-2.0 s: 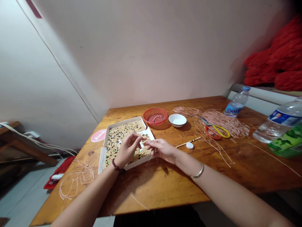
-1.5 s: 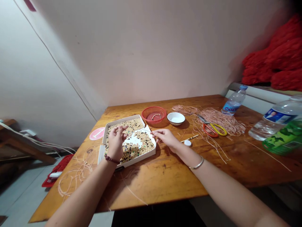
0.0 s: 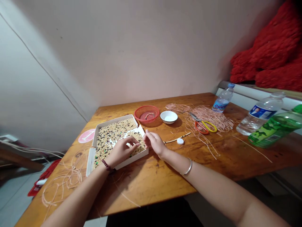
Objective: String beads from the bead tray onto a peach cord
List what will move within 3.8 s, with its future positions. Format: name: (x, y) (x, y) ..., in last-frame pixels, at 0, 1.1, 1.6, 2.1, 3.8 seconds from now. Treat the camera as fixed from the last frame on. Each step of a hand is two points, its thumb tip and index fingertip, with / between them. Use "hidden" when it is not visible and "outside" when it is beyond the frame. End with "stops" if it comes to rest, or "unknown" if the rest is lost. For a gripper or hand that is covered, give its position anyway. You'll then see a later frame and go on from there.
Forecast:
clear water bottle with dark blue label: (260, 115) (260, 115) (260, 115) (260, 115) (251, 112)
left hand: (140, 145)/(139, 146) (138, 143)/(138, 144) (133, 139)/(133, 139) stops
right hand: (146, 130)/(144, 140) (144, 143)/(138, 143) (150, 135)/(144, 134) (155, 128)/(151, 120) (247, 95)/(266, 93)

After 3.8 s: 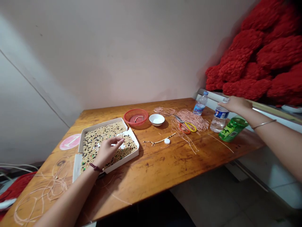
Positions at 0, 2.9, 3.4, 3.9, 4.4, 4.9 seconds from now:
clear water bottle with dark blue label: (220, 115) hidden hidden hidden (212, 108) (219, 115)

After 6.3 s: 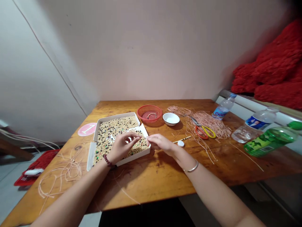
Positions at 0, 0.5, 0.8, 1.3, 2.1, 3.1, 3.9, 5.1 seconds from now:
peach cord strung with beads: (175, 142) (166, 144) (184, 139) (174, 142) (175, 143) (173, 144) stops
left hand: (140, 138)/(140, 138) (137, 138)/(137, 138) (139, 138)/(138, 140) (144, 143)/(145, 146) (139, 147)/(138, 146) (137, 145)/(139, 145) (136, 141)/(135, 143) (137, 145)/(136, 146)
right hand: (147, 134)/(148, 142) (166, 119)/(167, 124) (161, 124)/(161, 128) (144, 138)/(143, 142) (155, 129)/(158, 136) (147, 136)/(152, 143) (146, 137)/(151, 144) (146, 139)/(151, 146)

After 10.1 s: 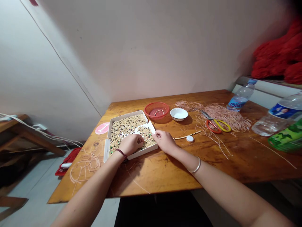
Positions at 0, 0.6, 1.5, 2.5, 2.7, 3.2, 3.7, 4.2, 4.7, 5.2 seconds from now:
left hand: (142, 143)/(144, 143) (145, 141)/(144, 142) (148, 136)/(148, 139) (149, 139)/(148, 138) (149, 139)/(149, 138) (149, 138)/(150, 138) (149, 138)/(148, 140) (150, 139)/(150, 140) (140, 137)/(143, 133) (139, 139)/(144, 139)

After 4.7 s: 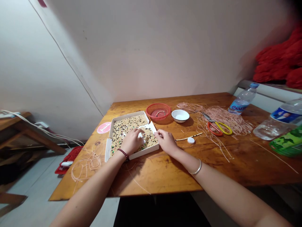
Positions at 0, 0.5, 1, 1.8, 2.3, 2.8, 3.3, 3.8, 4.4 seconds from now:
left hand: (141, 137)/(145, 133) (140, 139)/(145, 139) (140, 137)/(144, 134) (139, 134)/(141, 137) (142, 137)/(144, 140) (149, 144)/(148, 141) (148, 137)/(148, 137) stops

